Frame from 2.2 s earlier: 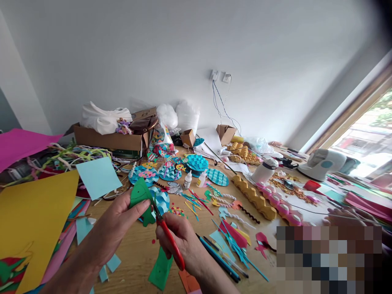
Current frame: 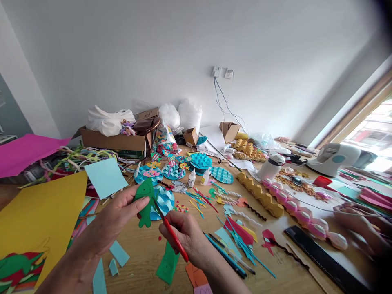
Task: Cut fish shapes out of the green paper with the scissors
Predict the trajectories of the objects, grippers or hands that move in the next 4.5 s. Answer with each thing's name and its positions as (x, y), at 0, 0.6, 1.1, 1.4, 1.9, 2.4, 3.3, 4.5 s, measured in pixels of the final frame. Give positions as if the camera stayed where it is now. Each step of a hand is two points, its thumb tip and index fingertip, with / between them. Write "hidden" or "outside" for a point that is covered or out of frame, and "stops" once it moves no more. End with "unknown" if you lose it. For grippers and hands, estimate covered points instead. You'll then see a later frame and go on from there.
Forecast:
green paper fish: (145, 201) (145, 202) (146, 201) (147, 201) (151, 202) (151, 203) (154, 203) (154, 205)
right hand: (156, 227)/(169, 237) (156, 229)/(167, 238) (157, 230)/(168, 238) (157, 228)/(166, 237) (156, 222)/(163, 237) (155, 221)/(167, 235) (155, 219)/(164, 234) (156, 217)/(166, 234)

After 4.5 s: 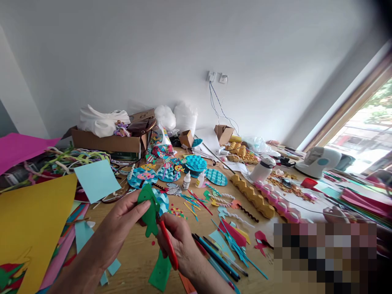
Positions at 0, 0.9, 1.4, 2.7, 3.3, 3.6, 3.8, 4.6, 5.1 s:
green paper fish: (148, 209) (149, 211) (148, 213) (145, 217) (145, 220) (144, 222) (145, 221) (138, 229) (138, 229)
left hand: (152, 201)/(158, 202) (154, 201)/(159, 205) (153, 201)/(151, 212) (152, 201)/(150, 213) (153, 203)/(150, 215) (150, 203)/(152, 210) (150, 201)/(150, 212) (146, 202)/(149, 196) (147, 203)/(149, 196)
right hand: (150, 221)/(160, 239) (150, 221)/(159, 237) (150, 225)/(161, 239) (147, 227)/(162, 241) (151, 225)/(161, 240) (149, 226)/(162, 240) (150, 227)/(161, 241) (152, 231)/(161, 242) (149, 235)/(157, 244)

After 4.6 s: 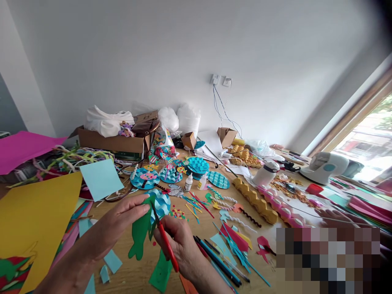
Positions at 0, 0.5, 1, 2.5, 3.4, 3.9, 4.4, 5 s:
red-handled scissors: (164, 235) (164, 238) (166, 237) (165, 241) (167, 244) (168, 249) (164, 254) (173, 226)
green paper fish: (141, 228) (142, 229) (144, 230) (120, 244) (112, 270) (110, 287) hidden hidden
green paper offcut strip: hidden hidden hidden hidden hidden hidden (141, 259) (146, 286)
left hand: (150, 202)/(152, 196) (150, 203)/(152, 197) (151, 203)/(152, 197) (143, 216)/(143, 228) (144, 232)/(135, 240) (134, 241)/(126, 243) (127, 252)/(119, 248) (153, 243)/(138, 246)
right hand: (154, 231)/(163, 242) (152, 234)/(159, 243) (150, 229)/(161, 243) (151, 243)/(165, 249) (153, 246)/(170, 249) (157, 250)/(171, 253) (158, 254)/(171, 256) (151, 247)/(161, 229)

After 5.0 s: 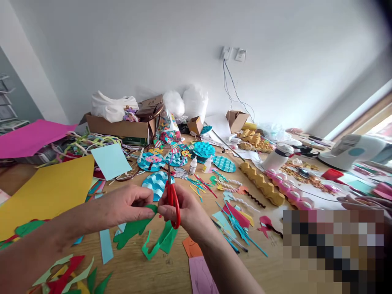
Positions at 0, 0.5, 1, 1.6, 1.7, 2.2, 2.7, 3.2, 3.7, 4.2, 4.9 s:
red-handled scissors: (172, 198) (176, 197) (169, 200) (172, 197) (171, 197) (179, 192) (172, 196) (178, 196) (180, 203) (180, 212) (181, 213)
green paper fish: (134, 226) (153, 226) (155, 207) (157, 202) (154, 199) (152, 212) (41, 220) (44, 223) (33, 230) stops
green paper offcut strip: (153, 247) (153, 247) (153, 247) (153, 247) (153, 247) (153, 247) (153, 247) (153, 247) (159, 242) (152, 238) outside
left hand: (155, 212)/(142, 213) (160, 206)/(151, 215) (153, 187)/(148, 201) (159, 195)/(157, 201) (157, 191)/(154, 200) (156, 205)/(147, 211) (48, 208)/(56, 202) (51, 216)/(61, 204) (151, 253)/(160, 237) (141, 238)/(148, 246) (13, 286)/(45, 251)
right hand: (151, 213)/(162, 201) (155, 210)/(167, 198) (149, 214)/(164, 201) (151, 206)/(165, 196) (150, 208)/(164, 197) (160, 197)/(171, 192) (154, 202)/(164, 202) (162, 199)/(168, 200) (175, 207)/(179, 207) (181, 212)/(179, 211) (179, 214)/(179, 216)

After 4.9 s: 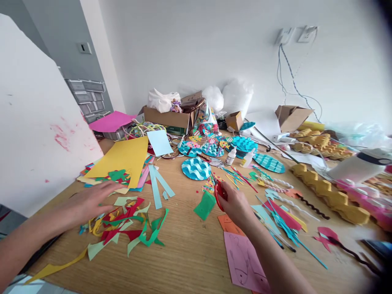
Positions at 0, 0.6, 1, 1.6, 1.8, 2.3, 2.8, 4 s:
red-handled scissors: (218, 191) (217, 193) (215, 194) (218, 193) (221, 191) (221, 191) (221, 191) (238, 184)
green paper rectangle: (205, 206) (205, 206) (205, 206) (205, 206) (205, 206) (205, 206) hidden (215, 184)
left hand: (110, 202)/(123, 190) (78, 210)/(93, 194) (75, 216)/(94, 199) (126, 163)/(135, 151) (181, 190)/(190, 182) (208, 208)/(213, 196) unknown
right hand: (217, 192)/(216, 194) (215, 193)/(214, 196) (213, 194)/(214, 197) (214, 193)/(216, 194) (219, 190)/(219, 191) (222, 196)/(221, 191) (220, 195)/(222, 193) (225, 182)/(231, 181)

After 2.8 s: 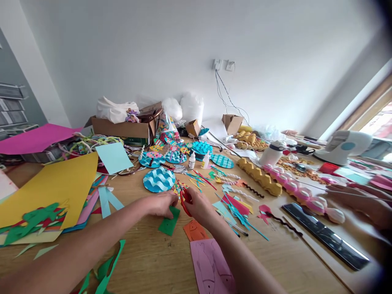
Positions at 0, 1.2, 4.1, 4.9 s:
red-handled scissors: (184, 198) (196, 188) (190, 192) (191, 190)
green paper rectangle: hidden (173, 194) (171, 202) (171, 201)
right hand: (184, 203)/(185, 201) (184, 189)/(190, 186) (185, 193)/(190, 192) (186, 191)/(190, 191)

